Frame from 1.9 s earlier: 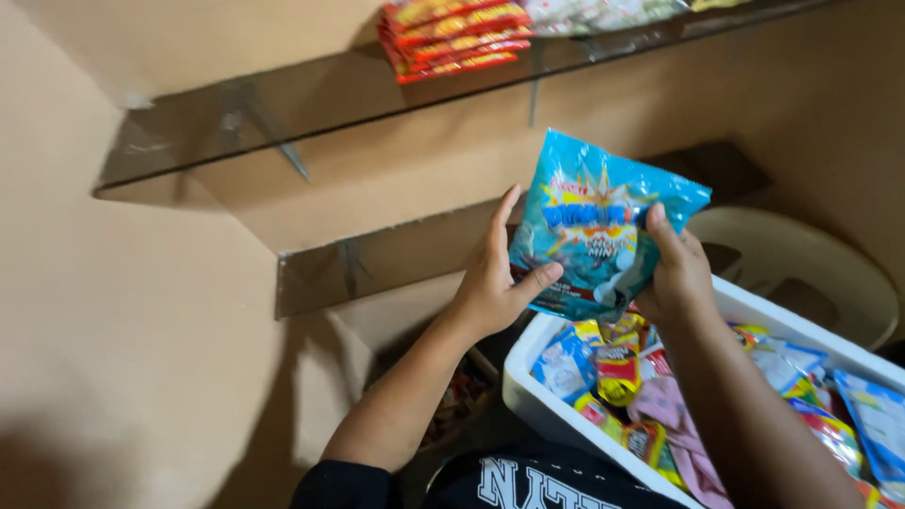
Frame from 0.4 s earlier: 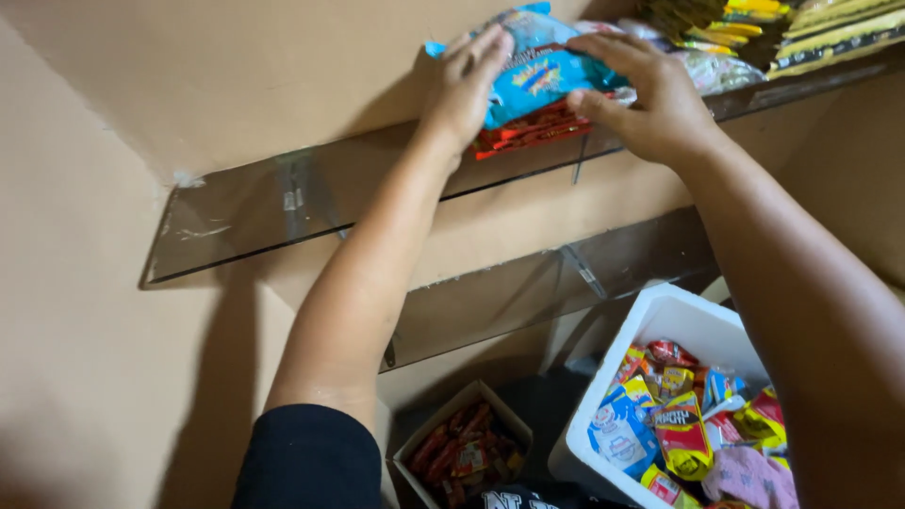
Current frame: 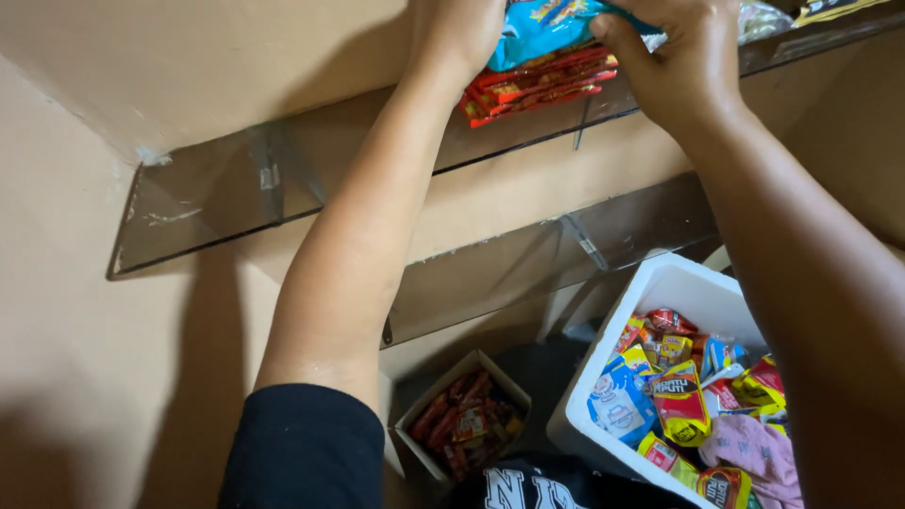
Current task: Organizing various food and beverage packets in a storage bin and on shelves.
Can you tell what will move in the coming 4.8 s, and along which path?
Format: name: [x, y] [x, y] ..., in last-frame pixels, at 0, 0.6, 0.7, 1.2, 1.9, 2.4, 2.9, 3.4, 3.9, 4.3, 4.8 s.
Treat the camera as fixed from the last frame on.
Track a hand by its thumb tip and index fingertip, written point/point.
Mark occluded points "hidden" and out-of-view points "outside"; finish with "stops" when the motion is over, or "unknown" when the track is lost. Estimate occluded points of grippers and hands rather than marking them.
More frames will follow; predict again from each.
pink cloth: [752, 452] [752, 452] [752, 452] [752, 452] [771, 419] [840, 440] [801, 442] [826, 448] [805, 431] [778, 410] [778, 410]
yellow and white Energen sachets: hidden hidden hidden hidden hidden hidden hidden outside outside [852, 487] [880, 406]
small green and yellow sachet: hidden hidden hidden hidden [774, 484] [767, 465] [702, 358] [665, 367] stops

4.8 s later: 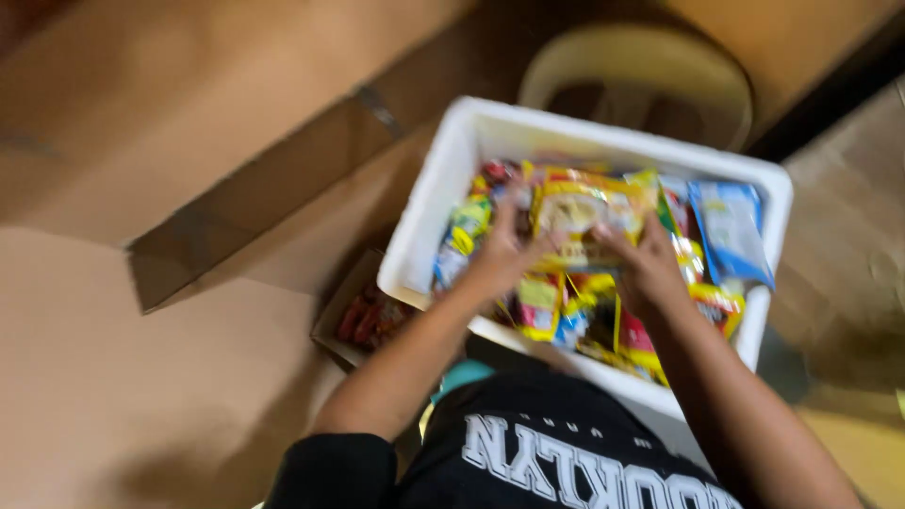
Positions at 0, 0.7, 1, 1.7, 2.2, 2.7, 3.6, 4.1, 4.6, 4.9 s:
yellow and white Energen sachets: [583, 219] [391, 38] outside outside outside hidden hidden hidden hidden hidden
bunch of gold sachets: hidden hidden hidden hidden hidden [504, 320] [611, 365] [625, 362] [610, 341] [597, 287]
red Datu Puti pouch with blue top: [639, 336] [639, 336] [639, 336] [639, 336] [639, 336] [639, 336] [633, 286] [630, 277] [624, 262] [605, 349]
left hand: [561, 236]/[532, 183] [351, 76]/outside outside outside outside unknown
right hand: [597, 232]/[606, 211] [453, 44]/outside outside outside outside [448, 5]/outside [627, 338]/[608, 293] [624, 326]/[608, 271] [642, 289]/[650, 254] [658, 267]/[643, 243]

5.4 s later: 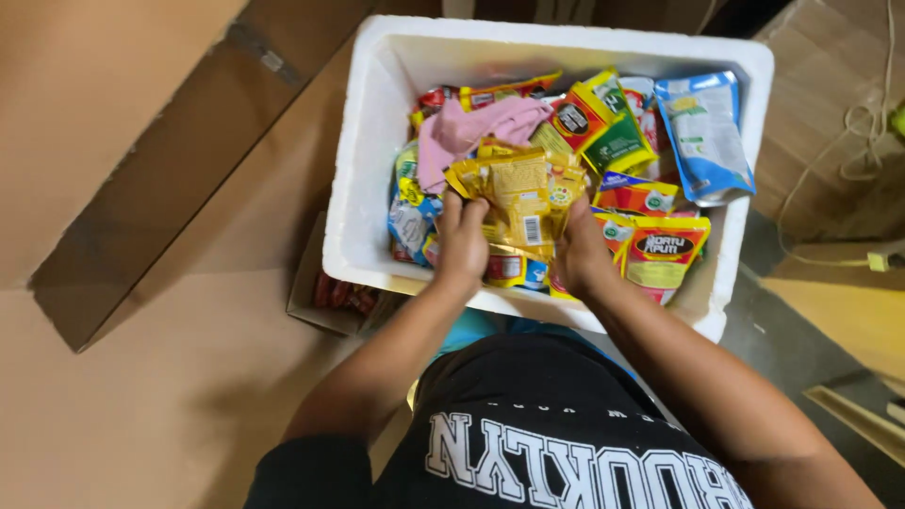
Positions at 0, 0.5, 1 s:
bunch of gold sachets: [520, 195] [505, 211] [385, 213]
left hand: [484, 203]/[480, 183] [477, 212]/[451, 166] [391, 205]/[293, 111]
right hand: [578, 196]/[543, 170] [516, 225]/[516, 175] [464, 156]/[445, 133]

